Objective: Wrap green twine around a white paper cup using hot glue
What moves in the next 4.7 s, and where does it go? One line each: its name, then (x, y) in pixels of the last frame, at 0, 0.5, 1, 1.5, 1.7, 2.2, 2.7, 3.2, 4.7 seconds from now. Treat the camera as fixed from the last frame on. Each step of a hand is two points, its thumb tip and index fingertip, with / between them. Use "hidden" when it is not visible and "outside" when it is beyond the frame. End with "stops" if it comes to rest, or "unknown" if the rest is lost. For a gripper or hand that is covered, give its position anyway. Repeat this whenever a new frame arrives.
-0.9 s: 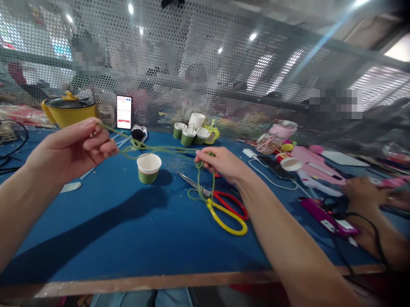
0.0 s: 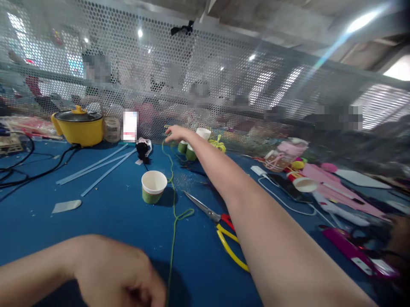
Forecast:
loose green twine: (174, 205) (174, 211) (182, 207) (181, 198) (177, 189) (176, 190) (172, 168) (162, 165) (164, 168)
twine-wrapped white paper cup: (154, 187) (154, 187) (154, 187) (154, 187) (154, 187) (154, 187) (154, 187) (154, 189) (168, 202)
left hand: outside (178, 182)/(169, 190) (162, 174)/(156, 185) (156, 173)/(151, 180) (183, 217)/(176, 222) (153, 185)/(148, 190) (139, 151)/(139, 155) (144, 165)/(145, 165) (167, 196)/(167, 197)
right hand: (164, 127)/(165, 127) (165, 176)/(169, 180) (195, 197)/(197, 209) (192, 202)/(193, 210) (180, 212)/(184, 218) (185, 207)/(187, 218) (185, 165)/(182, 168) (157, 196)/(156, 182) (227, 233)/(220, 207)

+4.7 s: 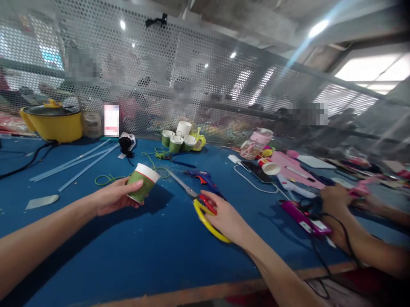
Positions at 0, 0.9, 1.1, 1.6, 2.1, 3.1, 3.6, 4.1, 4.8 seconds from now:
scissors with red and yellow handles: (200, 202) (181, 197) (181, 198) (182, 201) (182, 200) (182, 201) stops
left hand: (146, 181)/(148, 185) (142, 182)/(147, 184) (143, 183)/(148, 185) (144, 183)/(147, 185) (142, 182)/(146, 184) (148, 187)/(148, 183) (145, 187)/(149, 188) (148, 189)/(149, 186) (147, 190)/(151, 190)
right hand: (203, 212)/(198, 191) (169, 211)/(175, 187) (170, 205)/(175, 188) (168, 204)/(175, 193) (168, 202)/(175, 195) (168, 204)/(175, 195) (165, 210)/(173, 191) (167, 207)/(174, 196) (165, 210)/(172, 193)

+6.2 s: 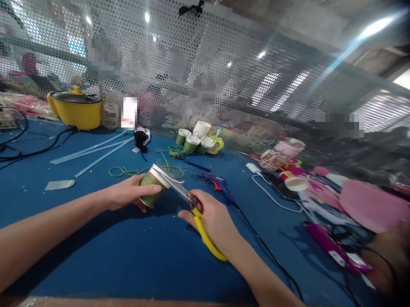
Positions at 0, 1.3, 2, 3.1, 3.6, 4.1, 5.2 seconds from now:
right hand: (177, 209)/(187, 198) (177, 210)/(187, 202) (176, 209)/(186, 200) (175, 213)/(186, 206) (174, 218)/(184, 200) (174, 212)/(185, 205) (174, 211)/(185, 205)

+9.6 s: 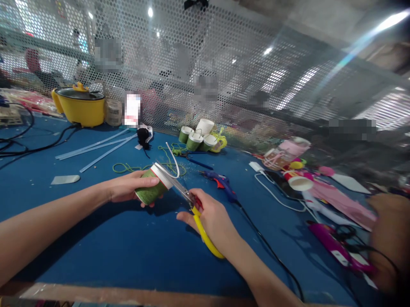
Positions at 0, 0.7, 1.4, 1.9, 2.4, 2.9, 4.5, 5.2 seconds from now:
twine-wrapped white paper cup: (154, 184) (154, 180) (156, 187) (155, 183) (155, 183) (155, 188) (159, 191) (166, 201)
scissors with red and yellow handles: (194, 208) (194, 208) (193, 209) (194, 210) (215, 194) (209, 203) (221, 209) (221, 209)
left hand: (161, 180)/(165, 185) (164, 186)/(164, 178) (166, 190)/(167, 187) (164, 189)/(165, 179) (159, 194)/(164, 178) (150, 196)/(164, 187) (153, 199)/(170, 189) (174, 225)/(172, 191)
right hand: (176, 211)/(186, 199) (176, 210)/(187, 203) (175, 212)/(186, 200) (175, 213)/(185, 202) (197, 192)/(204, 183) (204, 204)/(211, 201) (247, 199)/(229, 205) (175, 205)/(183, 216)

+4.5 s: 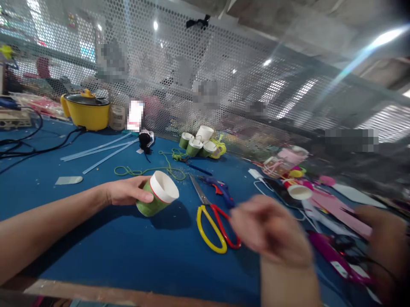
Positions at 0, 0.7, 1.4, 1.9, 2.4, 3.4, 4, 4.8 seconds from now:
twine-wrapped white paper cup: (158, 193) (164, 204) (166, 206) (166, 203) (166, 202) (164, 199) (169, 201) (169, 199)
left hand: (152, 200)/(168, 192) (171, 227)/(171, 194) (166, 222)/(172, 192) (168, 224)/(174, 187) (164, 219)/(173, 182) (175, 207)/(175, 193) (172, 225)/(174, 177) (173, 220)/(169, 175)
right hand: (241, 203)/(225, 209) (173, 207)/(180, 219) (176, 203)/(180, 213) (183, 199)/(182, 212) (181, 200)/(181, 210) (185, 202)/(183, 209) (185, 199)/(183, 206) (187, 197)/(185, 203)

